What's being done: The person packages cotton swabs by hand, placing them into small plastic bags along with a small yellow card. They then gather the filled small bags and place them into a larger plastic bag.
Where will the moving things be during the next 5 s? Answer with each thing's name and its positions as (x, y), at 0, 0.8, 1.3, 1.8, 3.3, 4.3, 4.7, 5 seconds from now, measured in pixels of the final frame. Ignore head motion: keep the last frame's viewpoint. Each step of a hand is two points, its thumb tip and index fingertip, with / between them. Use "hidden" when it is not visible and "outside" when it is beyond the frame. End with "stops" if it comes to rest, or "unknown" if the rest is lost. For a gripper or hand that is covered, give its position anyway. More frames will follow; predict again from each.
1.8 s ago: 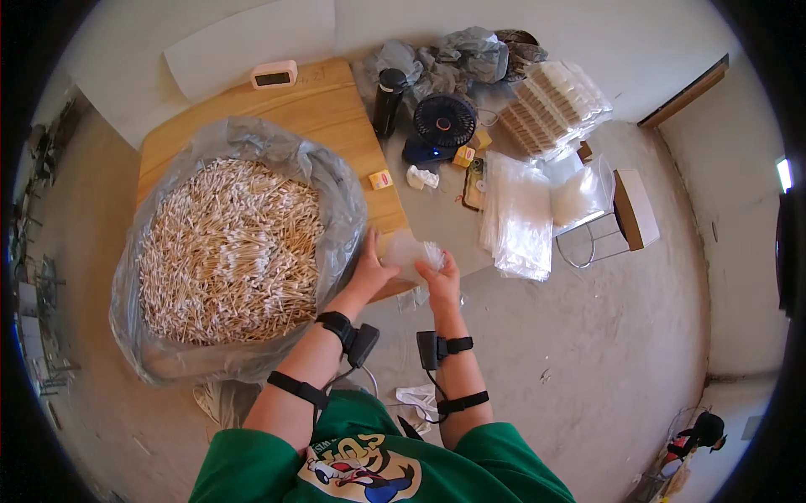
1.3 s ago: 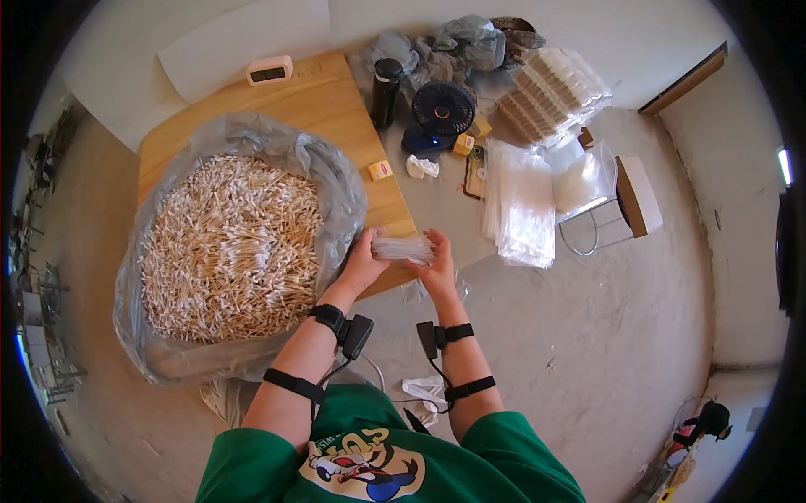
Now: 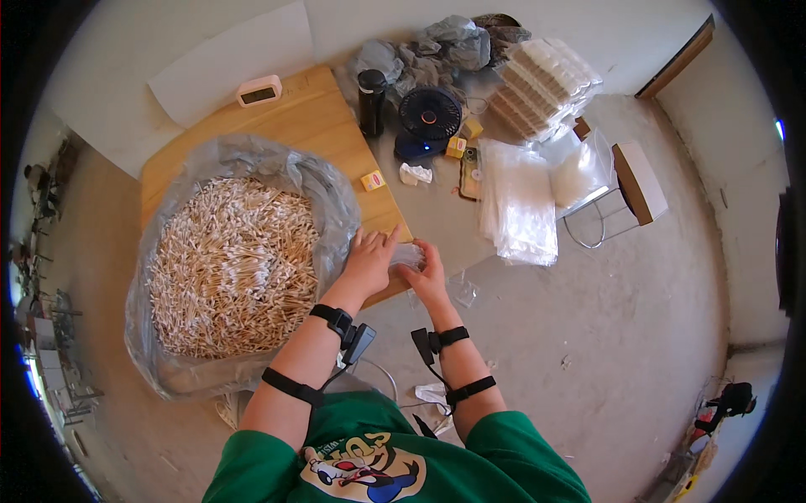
stack of small clear plastic bags: (404, 257) (386, 256) (386, 260) (373, 258) (398, 259) stops
left hand: (385, 263)/(400, 223) (380, 263)/(371, 235) (376, 266)/(371, 252) (358, 256)/(351, 238) (400, 247)/(396, 223) (401, 244)/(387, 220) stops
right hand: (398, 268)/(415, 241) (397, 264)/(405, 250) (396, 267)/(405, 257) (384, 263)/(396, 251) (418, 315)/(423, 316) (421, 296)/(424, 298) (441, 275)/(444, 272) (440, 285)/(443, 285)

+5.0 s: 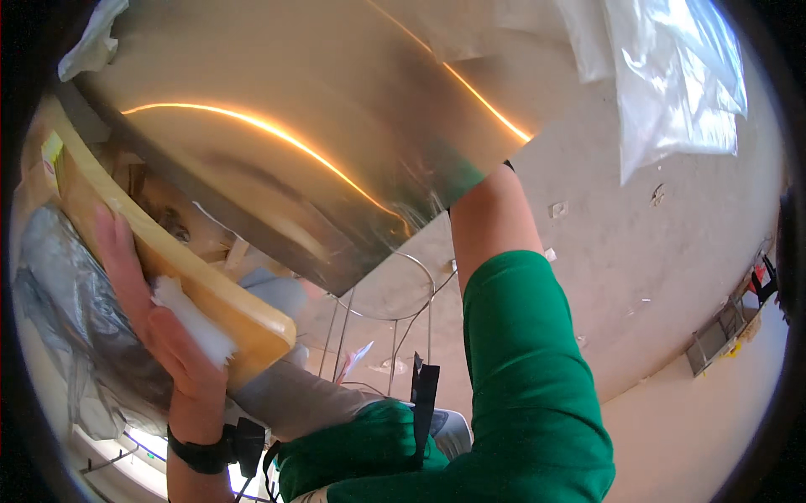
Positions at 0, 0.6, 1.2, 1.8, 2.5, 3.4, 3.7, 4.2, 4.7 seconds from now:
stack of small clear plastic bags: (193, 322) (195, 322) (192, 326) (188, 326) (212, 311) (190, 320) (162, 376) (160, 298) (207, 231)
few loose small clear plastic bags: hidden hidden hidden hidden hidden (442, 321) (346, 323) (241, 254) hidden
left hand: (152, 318)/(114, 216) (157, 318)/(117, 221) (151, 321)/(110, 224) (152, 321)/(103, 221) (186, 302)/(129, 214) (146, 288)/(99, 252) (123, 348)/(74, 317) (172, 334)/(135, 269) (177, 243)/(136, 208)
right hand: (440, 93)/(446, 87) (482, 93)/(484, 85) (494, 102)/(497, 97) (469, 83)/(468, 77) (473, 115)/(472, 111) (439, 342)/(442, 323) (334, 393)/(318, 362) (216, 351)/(216, 320) (209, 247)/(242, 174)

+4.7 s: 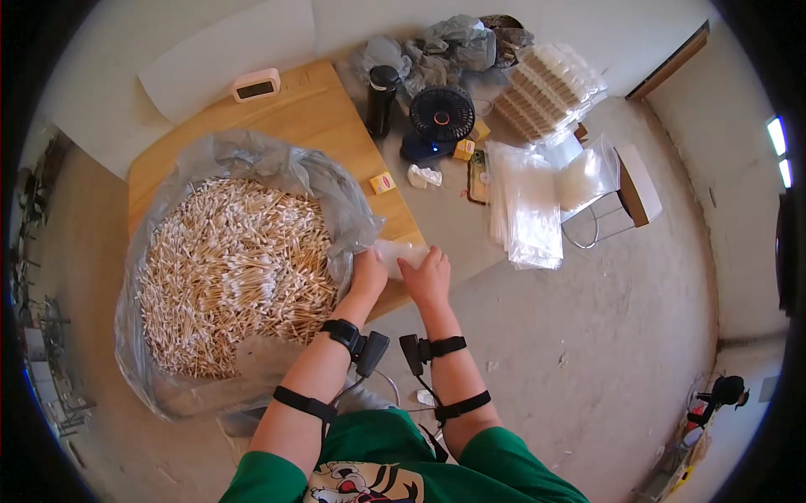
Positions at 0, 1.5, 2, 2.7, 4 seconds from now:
stack of small clear plastic bags: (401, 258) (397, 268) (432, 243) (352, 239) (403, 228)
left hand: (378, 254)/(374, 229) (381, 272)/(378, 250) (374, 285)/(367, 257) (225, 349)/(189, 327) unknown
right hand: (402, 262)/(434, 249) (401, 276)/(416, 260) (432, 257)/(431, 244) (337, 242)/(334, 228) (407, 232)/(427, 218)

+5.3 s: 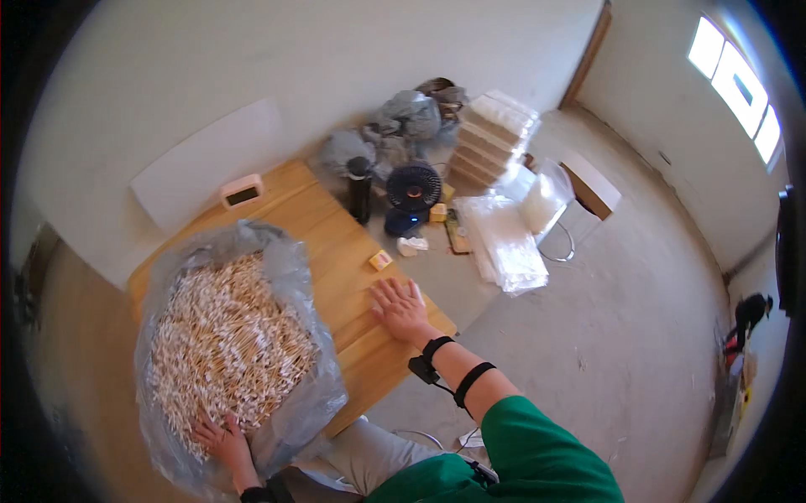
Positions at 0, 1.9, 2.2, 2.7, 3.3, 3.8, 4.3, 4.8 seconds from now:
left hand: (224, 414)/(195, 408) (259, 391)/(234, 377) (262, 388)/(235, 371) (261, 391)/(237, 373) (255, 391)/(232, 374) (242, 389)/(221, 372) (237, 394)/(218, 382) (236, 400)/(219, 387)
right hand: (377, 308)/(376, 287) (371, 354)/(367, 340) (374, 347)/(369, 336) (373, 349)/(372, 335) (367, 354)/(367, 340) (360, 357)/(359, 342) (361, 361)/(358, 348) (504, 175)/(508, 167)

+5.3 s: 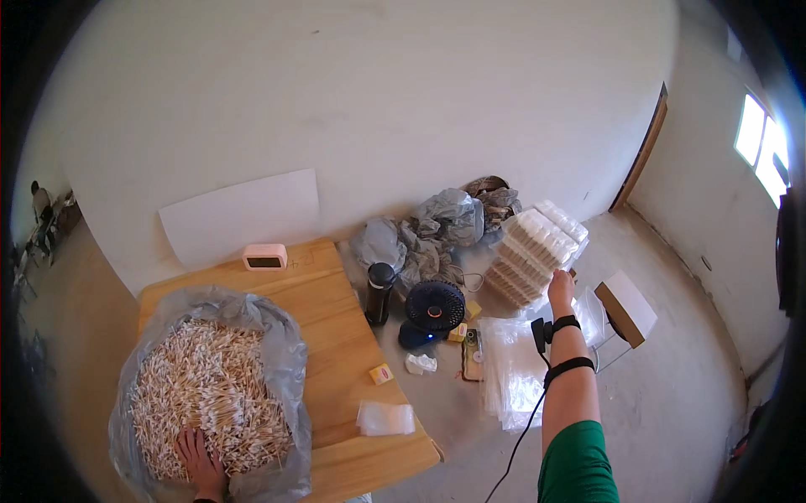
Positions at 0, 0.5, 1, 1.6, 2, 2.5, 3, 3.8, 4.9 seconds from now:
large gray bag of loose cotton swabs: (208, 397) (208, 397) (208, 397) (208, 397) (212, 397) (216, 412) (219, 436) (218, 446) (218, 446)
clear bag of packaged swab packets: (582, 314) (514, 377) (202, 432) (164, 421) (164, 421) (164, 421) (164, 421) (173, 420) (148, 406)
left hand: (210, 451)/(196, 433) (223, 447)/(204, 426) (228, 441)/(209, 421) (231, 474)/(213, 454) outside/(247, 478) outside outside (195, 475)/(184, 472) (157, 436)/(184, 453)
right hand: (555, 268)/(556, 275) (580, 311)/(570, 322) (247, 391)/(245, 400) (310, 447)/(324, 432) (305, 439)/(311, 441) (336, 479)/(337, 474) outside (234, 471)/(226, 445) (185, 408)/(187, 407)

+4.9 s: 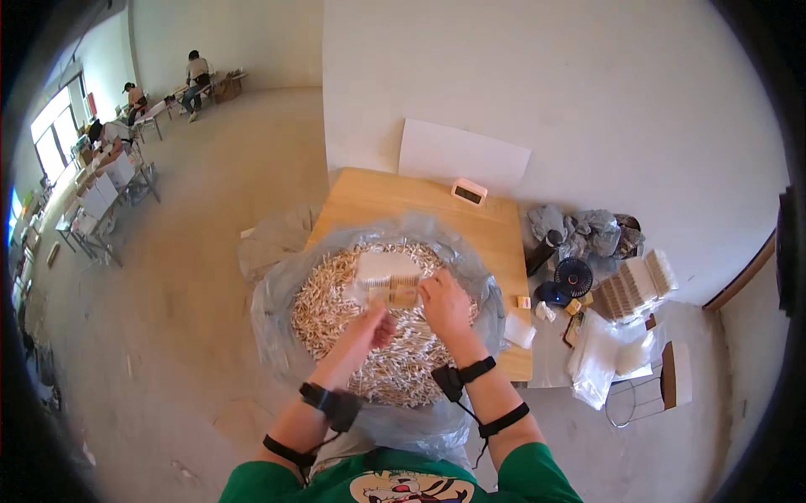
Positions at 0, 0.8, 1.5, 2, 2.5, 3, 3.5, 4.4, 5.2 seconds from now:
clear bag of packaged swab packets: (388, 278) (381, 295) (378, 299) (378, 301) (377, 302) (381, 253) (418, 236) (403, 282) (414, 267)
left hand: (376, 302)/(390, 320) (384, 335)/(385, 349) (379, 339)/(388, 342) (382, 344)/(390, 343) (376, 345)/(386, 342) (382, 262)/(389, 272) (365, 213)/(359, 230) (380, 296)/(395, 291) (393, 311)/(401, 319)
right hand: (424, 287)/(426, 287) (397, 343)/(394, 337) (390, 348)/(392, 346) (389, 351)/(392, 349) (389, 354)/(391, 352) (397, 265)/(403, 266) (476, 207)/(478, 209) (424, 315)/(420, 310) (437, 271)/(470, 232)

